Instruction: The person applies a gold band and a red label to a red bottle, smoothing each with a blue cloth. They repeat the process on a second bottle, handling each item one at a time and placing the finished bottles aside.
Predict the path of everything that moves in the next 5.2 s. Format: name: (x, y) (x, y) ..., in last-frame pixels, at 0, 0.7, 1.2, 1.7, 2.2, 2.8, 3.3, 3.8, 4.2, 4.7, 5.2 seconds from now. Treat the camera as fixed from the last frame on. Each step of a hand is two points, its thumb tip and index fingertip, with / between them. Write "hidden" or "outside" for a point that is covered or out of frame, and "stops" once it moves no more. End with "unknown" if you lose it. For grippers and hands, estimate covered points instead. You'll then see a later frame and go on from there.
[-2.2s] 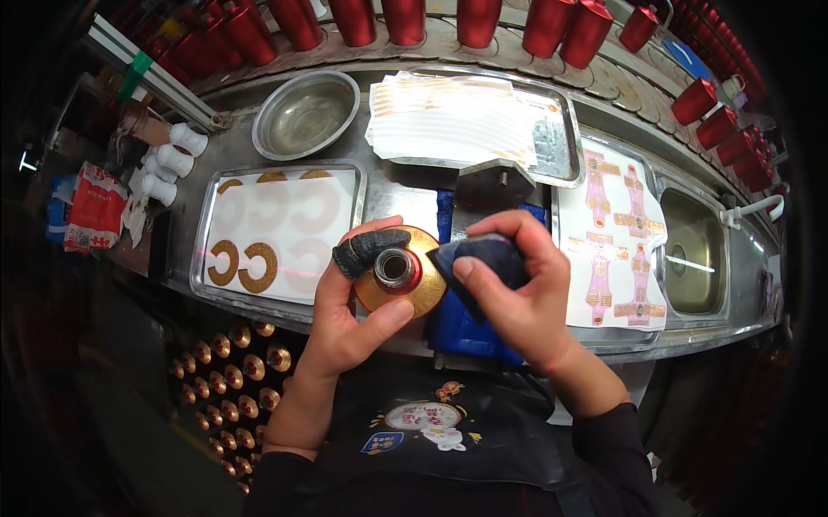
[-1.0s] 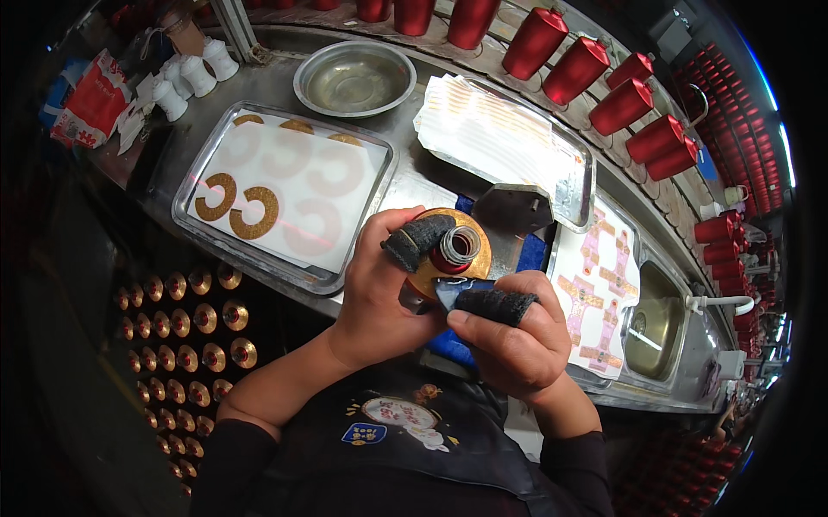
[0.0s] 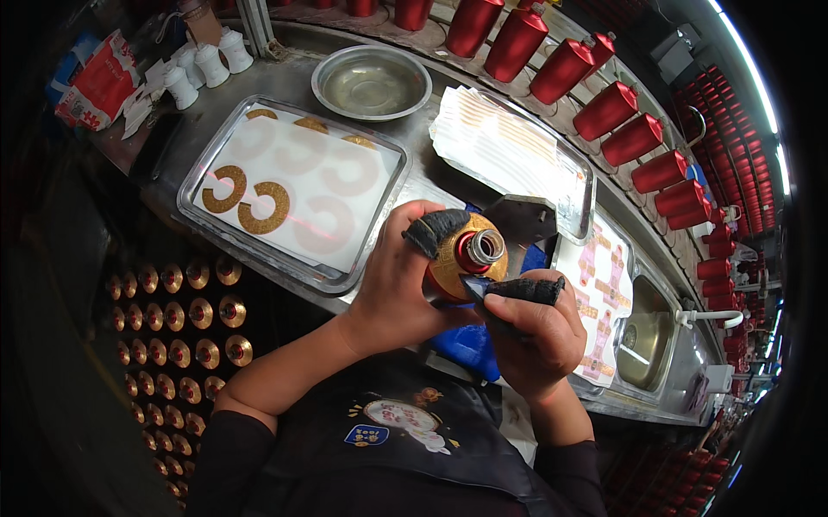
red bottle with gold shoulder: (459, 262) (457, 257) (453, 252) (453, 252) (448, 249) (440, 248) (445, 251) (446, 244) (447, 230) (416, 229) (493, 295)
dark scraper card: (484, 291) (477, 284) (479, 281) (430, 329) (509, 246) (501, 264) (469, 197) (495, 182) (485, 277) (411, 259) (517, 348)
left hand: (470, 305)/(459, 223) (472, 311)/(468, 221) (461, 299)/(453, 208) (467, 285)/(444, 219) (441, 298)/(446, 214) (442, 318)/(427, 215) (431, 304)/(445, 201) (437, 310)/(441, 203) (468, 285)/(445, 199) (426, 279)/(409, 206) (528, 289)/(479, 239)
right hand: (476, 306)/(489, 299) (472, 302)/(485, 293) (481, 298)/(489, 284) (442, 348)/(439, 338) (495, 242)/(506, 229) (484, 268)/(496, 252) (449, 203)/(446, 183) (476, 187)/(481, 173) (479, 300)/(481, 290) (415, 290)/(403, 269) (492, 340)/(514, 296)

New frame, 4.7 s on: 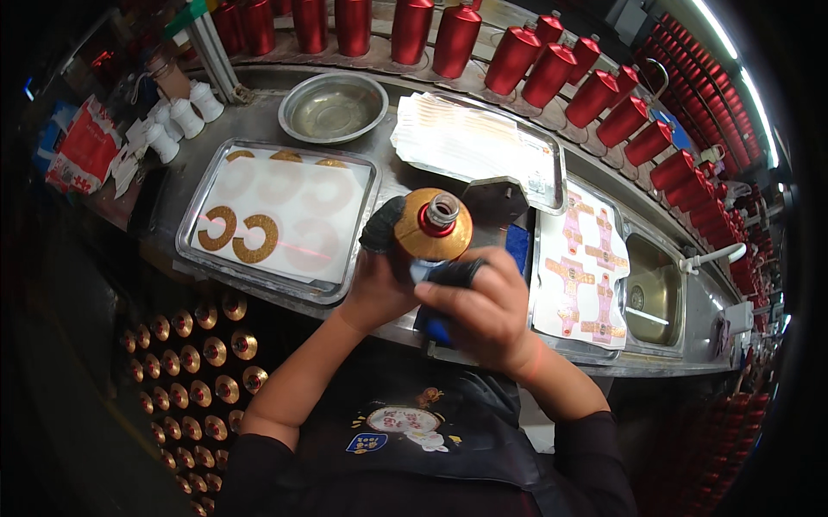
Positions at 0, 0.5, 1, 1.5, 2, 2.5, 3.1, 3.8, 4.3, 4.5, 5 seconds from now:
red bottle with gold shoulder: (430, 239) (516, 290) (515, 270) (525, 263) stops
dark scraper card: (433, 273) (545, 334) (539, 305) (556, 331) (582, 254) (637, 314) (548, 374) (549, 372) (551, 374) (551, 378) (550, 383)
thin gold band strip: hidden hidden hidden hidden (501, 101) (588, 241) (513, 321) (516, 320) (521, 323) (518, 325) (523, 330)
left hand: (446, 284)/(417, 216) (547, 278)/(490, 235) (504, 222)/(457, 210) (419, 123)/(390, 112) (471, 108)/(456, 96) (561, 236)/(561, 181) (489, 316)/(477, 278) (495, 320)/(480, 260) (499, 313)/(488, 259) (484, 306)/(479, 260) (504, 318)/(490, 265)
right hand: (442, 301)/(429, 285) (520, 331)/(533, 284) (524, 315)/(538, 266) (550, 301)/(561, 263) (577, 211)/(583, 172) (617, 260)/(613, 266) (537, 330)/(541, 336) (540, 332)/(542, 337) (547, 333)/(547, 339) (543, 336)/(546, 341) (544, 340)/(547, 345)

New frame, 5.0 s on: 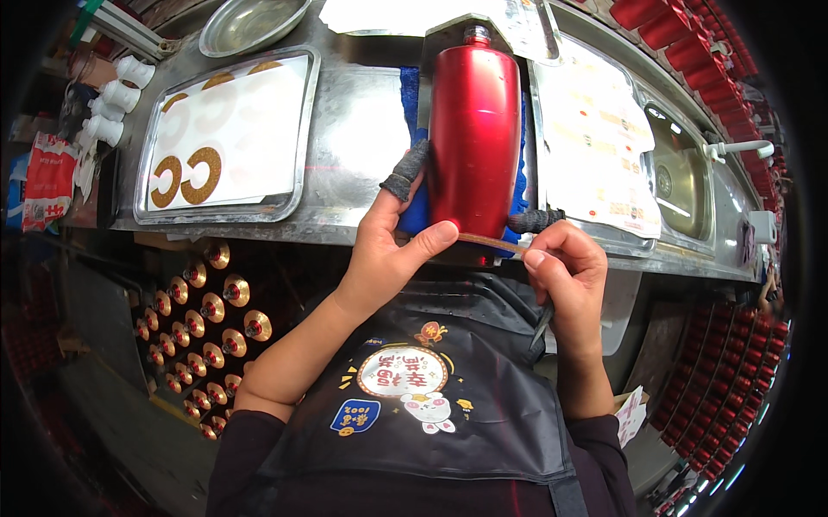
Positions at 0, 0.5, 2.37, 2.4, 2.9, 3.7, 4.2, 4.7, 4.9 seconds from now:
dark scraper card: (541, 324) (539, 328) (531, 317) (531, 314) (522, 309) (533, 309) (526, 312) (534, 316) (530, 308)
thin gold band strip: (489, 242) (483, 246) (474, 244) (477, 242) (469, 240) (480, 240) (465, 241) (473, 244) (480, 242)
left hand: (454, 225)/(425, 149) (444, 230)/(421, 157) (428, 274)/(430, 245) (428, 274)/(430, 246) (452, 256)/(486, 239) (435, 263)/(450, 240) (443, 247)/(441, 186) (422, 261)/(435, 230) (436, 258)/(453, 238)
right hand: (526, 256)/(532, 263) (524, 260)/(530, 267) (521, 248)/(522, 257) (520, 247)/(521, 256) (505, 242)/(510, 249) (514, 244)/(521, 250) (504, 249)/(510, 252) (515, 249)/(521, 256) (510, 244)/(513, 248)

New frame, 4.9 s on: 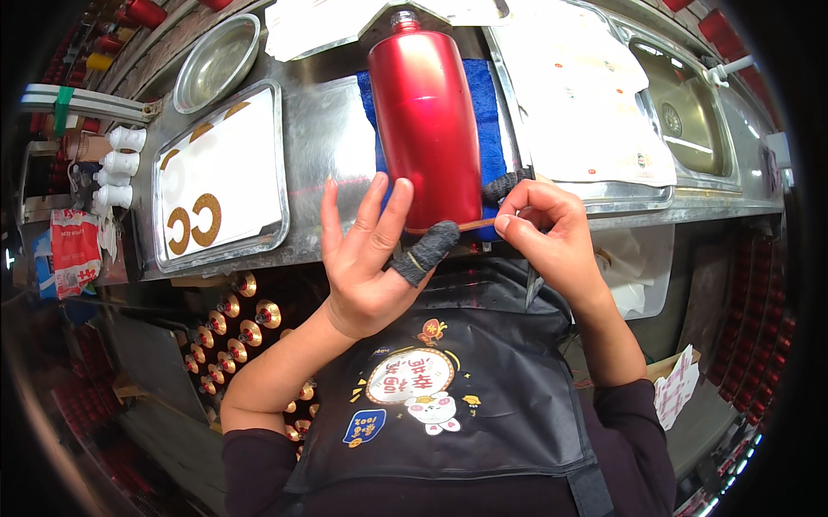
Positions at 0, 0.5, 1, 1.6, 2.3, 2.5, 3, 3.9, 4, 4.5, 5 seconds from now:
thin gold band strip: (468, 226) (447, 231) (470, 226) (443, 232) (472, 225) (457, 227) (451, 231) stops
left hand: (429, 250)/(436, 229) (422, 250)/(397, 197) (429, 249)/(445, 220) (411, 241)/(390, 199) (431, 241)/(452, 218) (452, 227)/(452, 178) (420, 260)/(404, 225) (414, 260)/(397, 225) (414, 257)/(405, 227) (447, 228)/(448, 181) (415, 267)/(403, 228)
right hand: (500, 222)/(505, 226) (491, 230)/(496, 230) (500, 225)/(503, 227) (492, 232)/(501, 232) (500, 224)/(504, 226) (492, 226)/(497, 227) (504, 230)/(509, 233) (492, 228)/(498, 232) (495, 227)/(500, 230) (486, 226)/(492, 227) (429, 234)/(480, 195)

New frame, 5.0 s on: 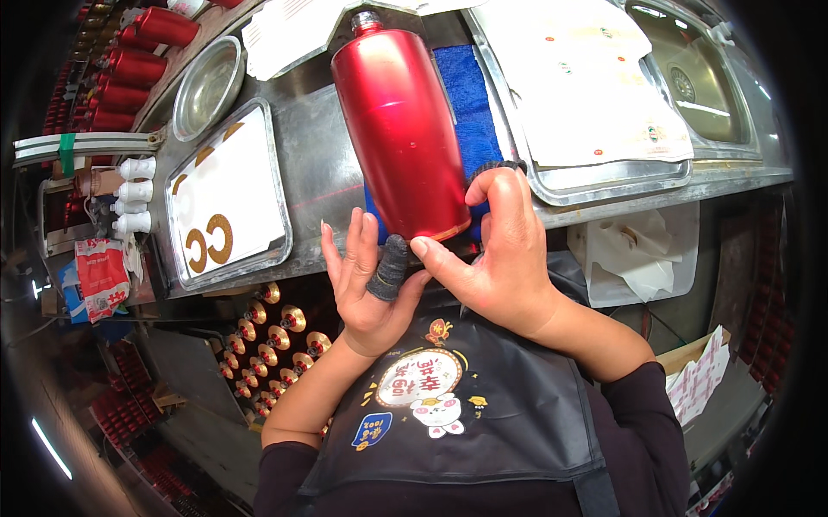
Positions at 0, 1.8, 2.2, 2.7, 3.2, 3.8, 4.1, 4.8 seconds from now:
red bottle with gold shoulder: (402, 132) (388, 134) (382, 136) (382, 134) (373, 124) (388, 133) stops
dark scraper card: hidden (478, 303) (473, 301) (463, 306) (502, 301) hidden hidden (640, 86)
thin gold band strip: (445, 234) (396, 247) (404, 241) (413, 240) (418, 235) (424, 228) (417, 235) (418, 242)
left hand: (421, 270)/(402, 234) (432, 225)/(376, 175) (402, 263)/(329, 187) (405, 272)/(397, 234) (433, 228)/(437, 177) (412, 224)/(370, 171) (418, 228)/(382, 171) (425, 231)/(372, 168)
right hand: (423, 241)/(472, 195) (456, 232)/(453, 192) (447, 227)/(447, 192) (435, 230)/(452, 184) (488, 235)/(479, 206) (472, 257)/(463, 231) (470, 270)/(449, 247) (621, 40)/(640, 38)

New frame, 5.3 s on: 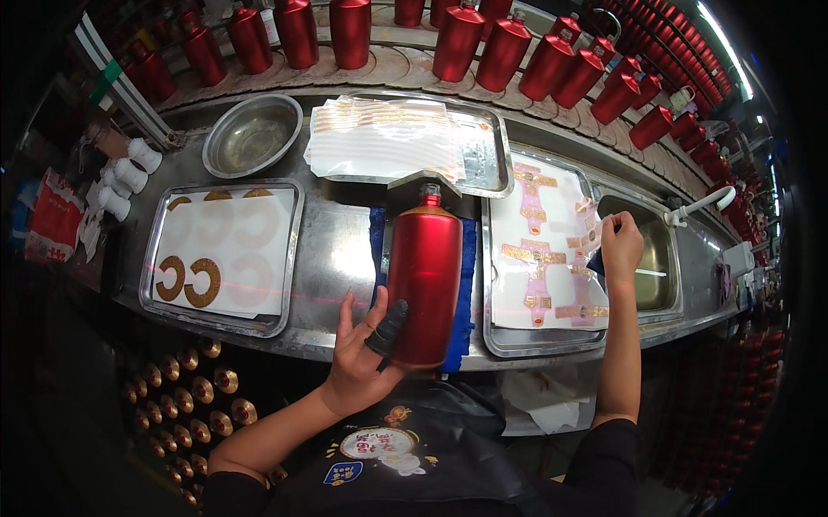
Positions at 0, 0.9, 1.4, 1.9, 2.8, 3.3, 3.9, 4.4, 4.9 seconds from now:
red bottle with gold shoulder: (423, 284) (391, 260) (391, 260) (391, 260) (397, 256) (402, 250) (409, 256) stops
dark scraper card: (596, 262) (479, 351) (450, 387) (459, 365) hidden hidden hidden hidden hidden
thin gold band strip: (418, 367) (393, 347) (393, 347) (393, 347) (398, 344) (404, 339) (411, 342) stops
red and gold label decal: (589, 226) (415, 255) (396, 266) (394, 262) (407, 263) (408, 257) stops
left hand: (418, 361)/(407, 304) (387, 270)/(373, 241) (357, 301)/(347, 258) (348, 283)/(329, 227) (388, 323)/(362, 235) (398, 322)/(395, 243) (403, 323)/(405, 246) (408, 318)/(411, 241) (404, 317)/(399, 237)
right hand: (609, 219)/(611, 225) (480, 263)/(472, 273) (435, 319)/(442, 319) (460, 294)/(470, 265) (413, 312)/(424, 238) (420, 311)/(422, 243) (436, 320)/(439, 252) (424, 313)/(424, 247) (440, 304)/(441, 248)

